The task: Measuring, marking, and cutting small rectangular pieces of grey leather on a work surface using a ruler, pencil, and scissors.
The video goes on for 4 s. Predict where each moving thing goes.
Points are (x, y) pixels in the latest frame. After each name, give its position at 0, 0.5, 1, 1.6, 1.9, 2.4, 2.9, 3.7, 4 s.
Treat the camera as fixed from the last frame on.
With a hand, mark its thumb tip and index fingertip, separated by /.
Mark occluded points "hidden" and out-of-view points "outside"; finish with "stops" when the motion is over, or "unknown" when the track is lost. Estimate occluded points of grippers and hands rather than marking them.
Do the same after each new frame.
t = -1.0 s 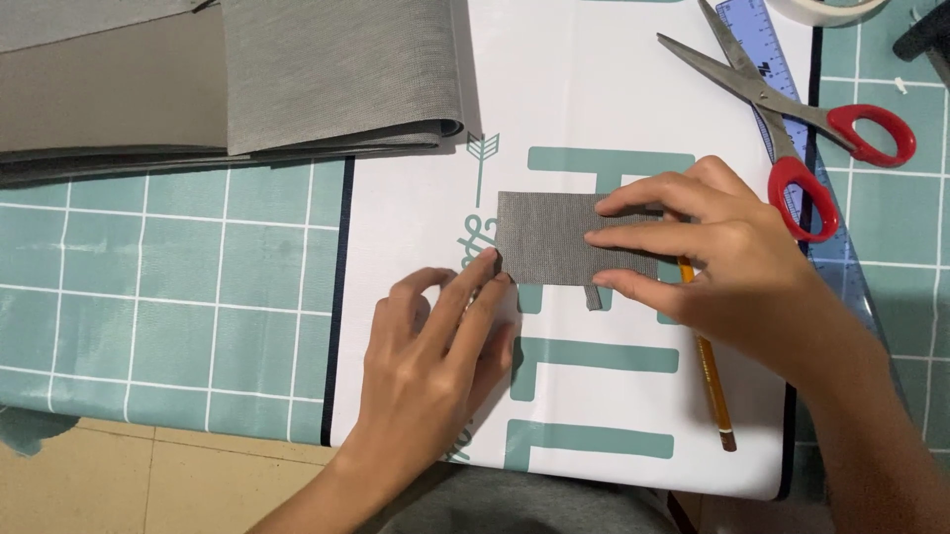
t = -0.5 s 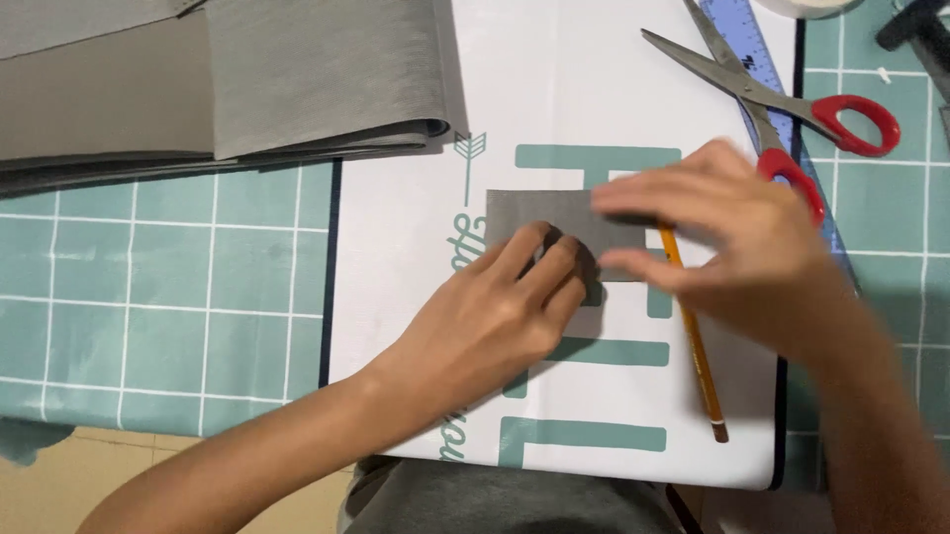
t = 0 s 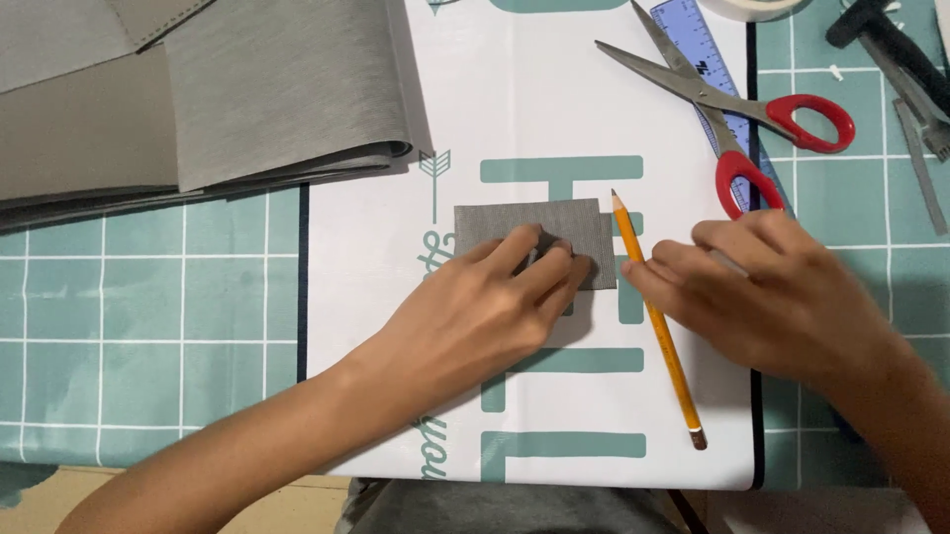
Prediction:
yellow pencil: (659, 322) (633, 325) (815, 231) (803, 202) (804, 212) (799, 218) (794, 236) stops
left hand: (535, 278)/(581, 255) (553, 273)/(581, 247) (552, 257)/(557, 277) (551, 261)/(559, 268) (549, 255)/(557, 274) (537, 256)/(558, 275) (547, 256)/(572, 260) (557, 257)/(580, 256) (549, 248)/(585, 273)
right hand: (675, 264)/(632, 261) (653, 262)/(609, 262) (667, 198)/(663, 190) (629, 179)/(672, 228) (620, 177)/(659, 223) (623, 184)/(659, 232) (627, 220)/(667, 265) (637, 255)/(681, 278) (634, 255)/(673, 280)

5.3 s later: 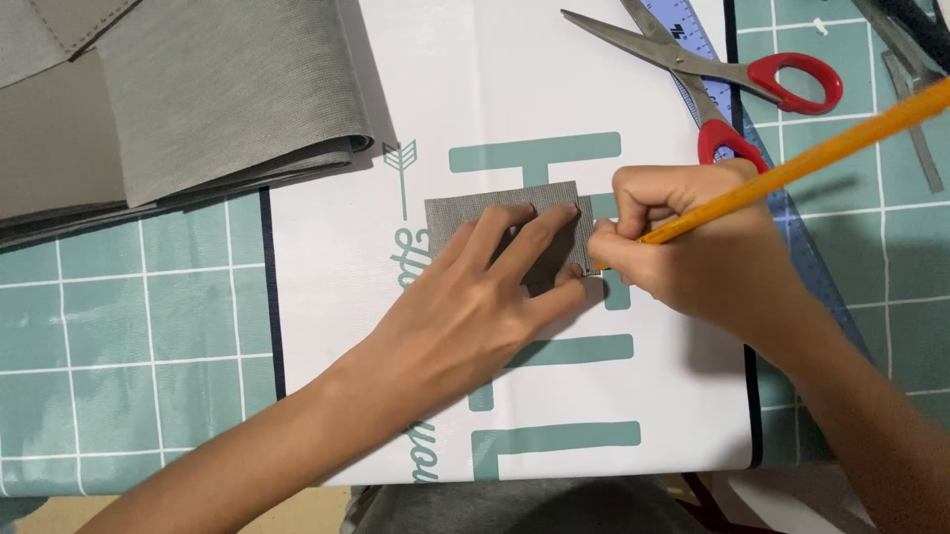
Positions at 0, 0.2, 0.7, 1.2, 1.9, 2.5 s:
yellow pencil: (779, 177) (763, 135) (679, 106) (628, 55) (811, 208) (774, 173)
small grey leather rectangle: (505, 233) (503, 234) (501, 235) (500, 234) (487, 240) (433, 236)
left hand: (537, 279)/(556, 290) (531, 269)/(556, 282) (536, 276)/(552, 287) (529, 273)/(556, 285) (540, 282)/(529, 271) (536, 273)/(526, 202)
right hand: (603, 233)/(658, 256) (594, 237)/(646, 250) (584, 233)/(631, 236) (570, 166)/(611, 170) (739, 147)/(756, 82) (720, 160)/(725, 105)

